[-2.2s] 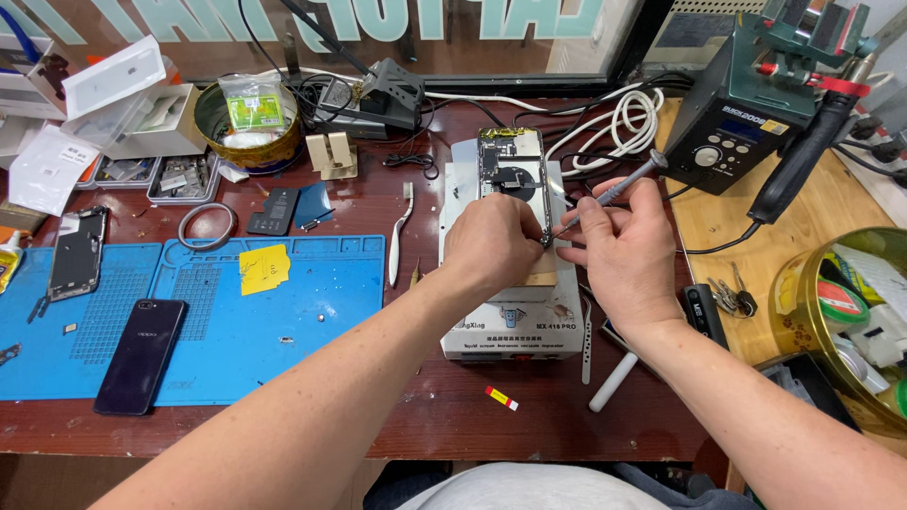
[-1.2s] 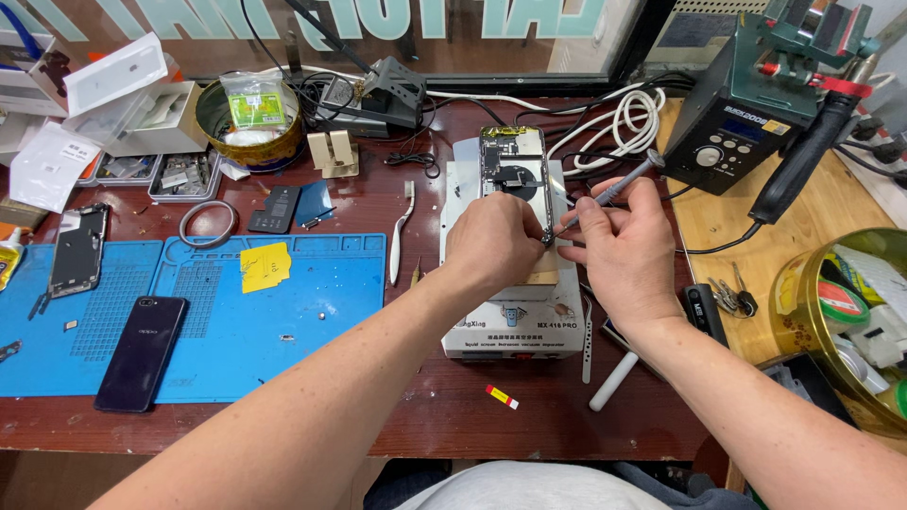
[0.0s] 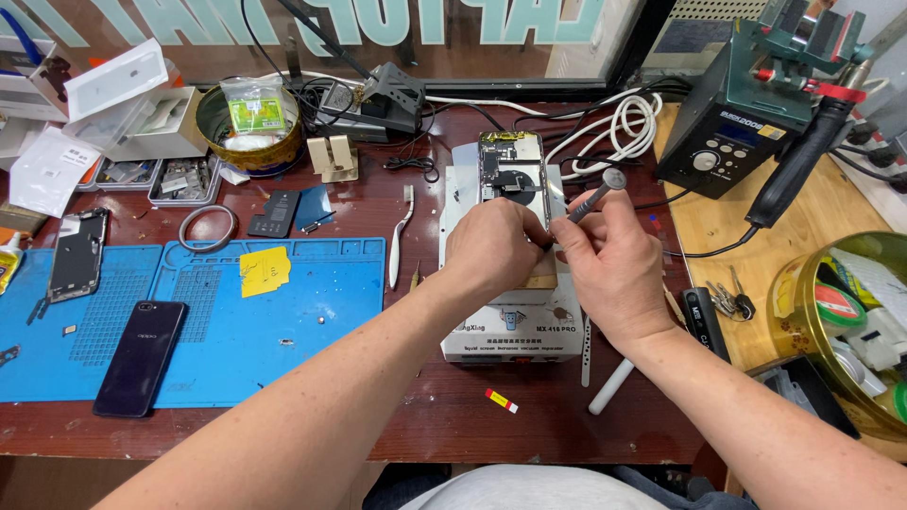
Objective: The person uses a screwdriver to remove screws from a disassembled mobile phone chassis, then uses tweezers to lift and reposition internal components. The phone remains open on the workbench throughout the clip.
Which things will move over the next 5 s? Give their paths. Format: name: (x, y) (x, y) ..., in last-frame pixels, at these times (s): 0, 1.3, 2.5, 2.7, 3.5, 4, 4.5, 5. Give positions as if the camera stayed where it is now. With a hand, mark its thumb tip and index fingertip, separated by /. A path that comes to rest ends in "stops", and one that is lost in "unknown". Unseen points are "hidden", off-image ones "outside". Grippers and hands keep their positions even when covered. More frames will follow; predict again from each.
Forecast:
grey precision screwdriver: (587, 205) (620, 200) (621, 201) (623, 201) (619, 197) (612, 195) (606, 198) (603, 201)
right hand: (560, 221)/(581, 211) (601, 196)/(606, 204) (605, 195)/(606, 202) (605, 196)/(609, 202) (598, 195)/(605, 198) (584, 198)/(603, 195) (577, 206)/(594, 203) (575, 208)/(591, 206)

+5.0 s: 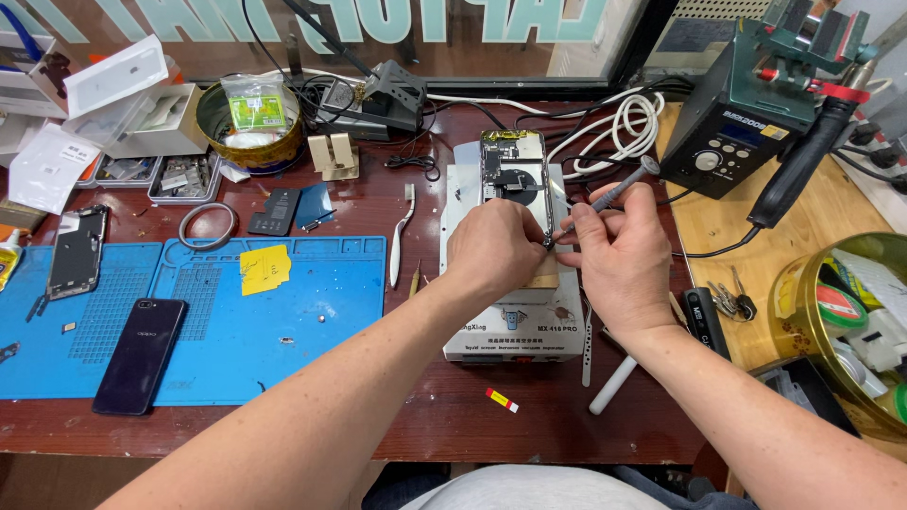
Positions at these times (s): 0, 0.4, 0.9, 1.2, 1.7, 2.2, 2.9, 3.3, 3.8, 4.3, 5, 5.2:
grey precision screwdriver: (605, 200) (591, 202) (574, 203) (576, 201) (577, 196) (576, 195) (569, 204) (571, 207) (575, 204) (657, 222) (651, 253) (629, 274)
small black and silver phone component: hidden hidden hidden hidden hidden hidden hidden hidden hidden (507, 186) (531, 209) (536, 224)
left hand: (534, 250)/(537, 242) (532, 249)/(536, 243) (548, 202)/(562, 184) (619, 165)/(612, 163) (519, 210)/(535, 197) (524, 248)/(529, 238) (518, 246)/(527, 242) (521, 248)/(526, 240) (520, 246)/(527, 238) (503, 202)/(497, 173) (526, 221)/(521, 203) (523, 236)/(525, 219)
right hand: (576, 206)/(593, 204) (566, 214)/(583, 207) (546, 222)/(565, 205) (544, 219)/(570, 195) (558, 210)/(574, 160) (566, 189)/(572, 164) (564, 204)/(558, 180) (560, 210)/(548, 187) (571, 208)/(562, 173) (689, 183)/(693, 139) (597, 202)/(588, 196) (551, 223)/(544, 215)

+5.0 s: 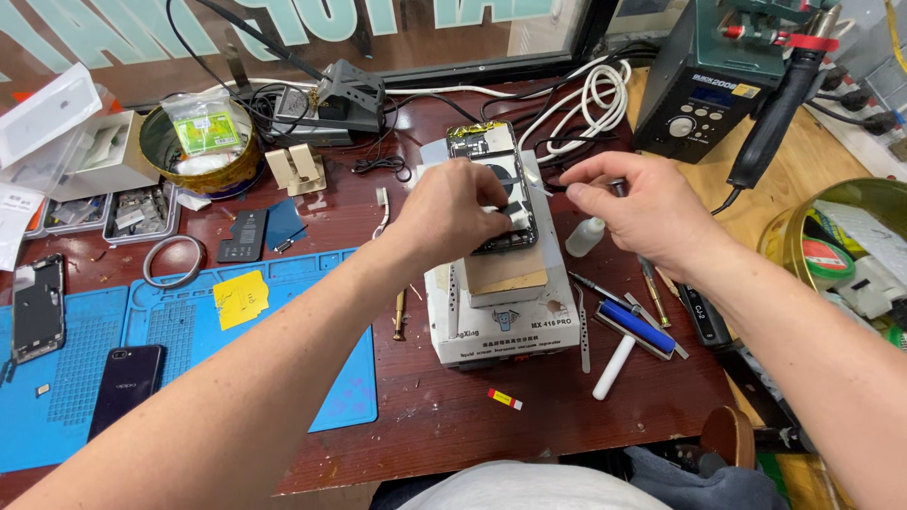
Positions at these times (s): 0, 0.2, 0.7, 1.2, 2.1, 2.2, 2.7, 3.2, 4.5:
grey precision screwdriver: (635, 241) (616, 265) (614, 262) (614, 255) (616, 258) (614, 256) (607, 261) (598, 276) (611, 282)
small black and silver phone component: (509, 210) (516, 224) (516, 231) (516, 230) (516, 231) (517, 233) hidden hidden hidden
left hand: (506, 223)/(498, 205) (505, 238)/(504, 220) (500, 235)/(507, 224) (500, 237)/(509, 223) (500, 231)/(501, 227) (499, 233)/(501, 230) (507, 235)/(508, 229) (505, 236)/(513, 230) (490, 237)/(493, 222)
right hand: (574, 196)/(565, 189) (531, 222)/(523, 214) (527, 231)/(526, 225) (525, 227)/(525, 224) (527, 220)/(520, 220) (537, 218)/(529, 212) (541, 202)/(541, 208) (545, 217)/(540, 213) (567, 223)/(559, 220)

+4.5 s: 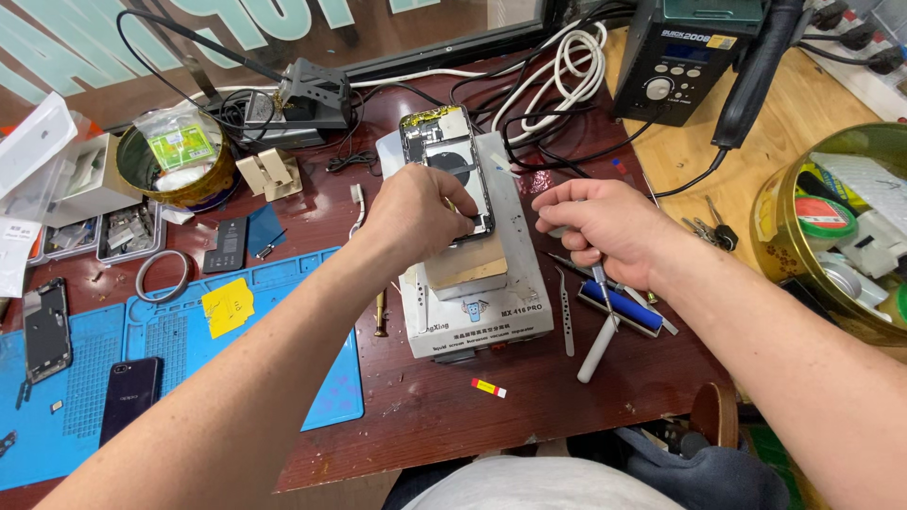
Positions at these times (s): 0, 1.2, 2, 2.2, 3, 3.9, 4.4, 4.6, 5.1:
grey precision screwdriver: (597, 269) (581, 277) hidden hidden hidden (593, 291) (567, 282) stops
small black and silver phone component: hidden hidden (479, 226) (481, 225) (488, 223) (468, 210) (422, 219) (424, 224) (442, 239)
left hand: (466, 233)/(470, 217) (476, 230)/(477, 220) (483, 242)/(479, 223) (484, 242)/(482, 221) (491, 243)/(478, 218) (467, 218)/(459, 202) (418, 224)/(419, 213) (418, 232)/(418, 219) (436, 242)/(438, 230)
right hand: (546, 211)/(540, 208) (505, 240)/(500, 207) (503, 238)/(487, 213) (510, 236)/(490, 212) (509, 232)/(494, 214) (529, 224)/(519, 208) (505, 222)/(509, 213) (503, 225)/(507, 216) (512, 219)/(513, 214)

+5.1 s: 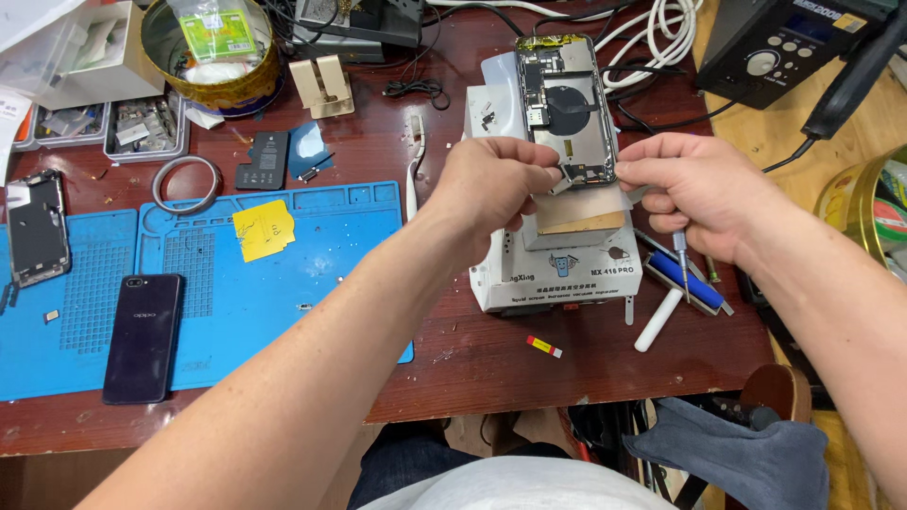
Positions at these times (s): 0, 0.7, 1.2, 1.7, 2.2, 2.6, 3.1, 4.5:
small black and silver phone component: (561, 178) (603, 179) (601, 177) (572, 155) (580, 160) (586, 165) (594, 170) (590, 174)
left hand: (557, 179)/(555, 168) (595, 184)/(593, 174) (593, 180)/(589, 172) (561, 161)/(560, 150) (582, 168)/(585, 161) (577, 166)/(585, 156) (577, 178)/(585, 159) (574, 175)/(582, 160)
right hand: (626, 169)/(625, 164) (615, 174)/(615, 169) (612, 175)/(611, 169) (614, 181)/(616, 173) (634, 157)/(622, 146) (620, 166)/(603, 152) (619, 170)/(599, 155) (613, 169)/(597, 161)

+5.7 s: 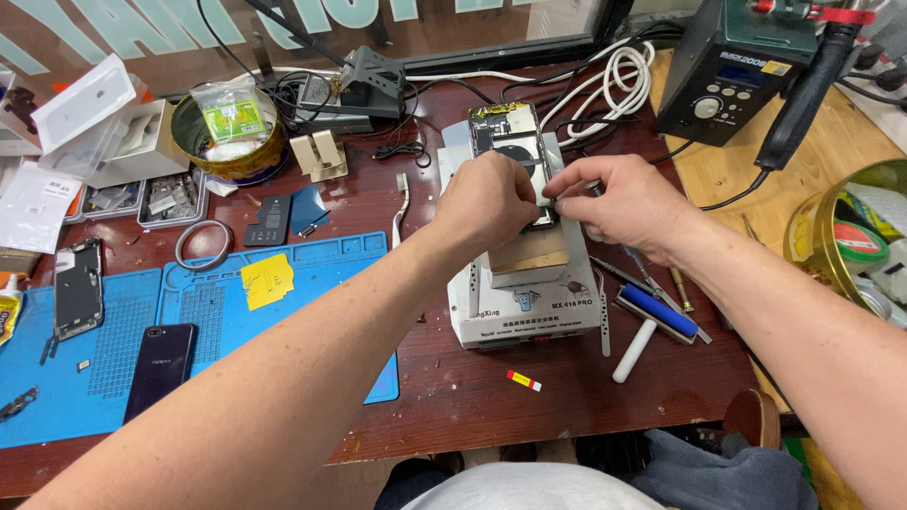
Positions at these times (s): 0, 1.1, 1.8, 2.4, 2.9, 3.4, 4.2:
small black and silver phone component: (543, 210) (527, 219) (526, 219) (536, 222) hidden hidden hidden
left hand: (531, 213)/(528, 204) (509, 206)/(526, 198) (522, 234)/(523, 209) (527, 219)/(522, 204) stops
right hand: (562, 210)/(549, 199) (542, 221)/(545, 212) (545, 221)/(545, 214) (549, 224)/(542, 214) (565, 212)/(561, 203) (558, 220)/(553, 207) (558, 221)/(553, 207)

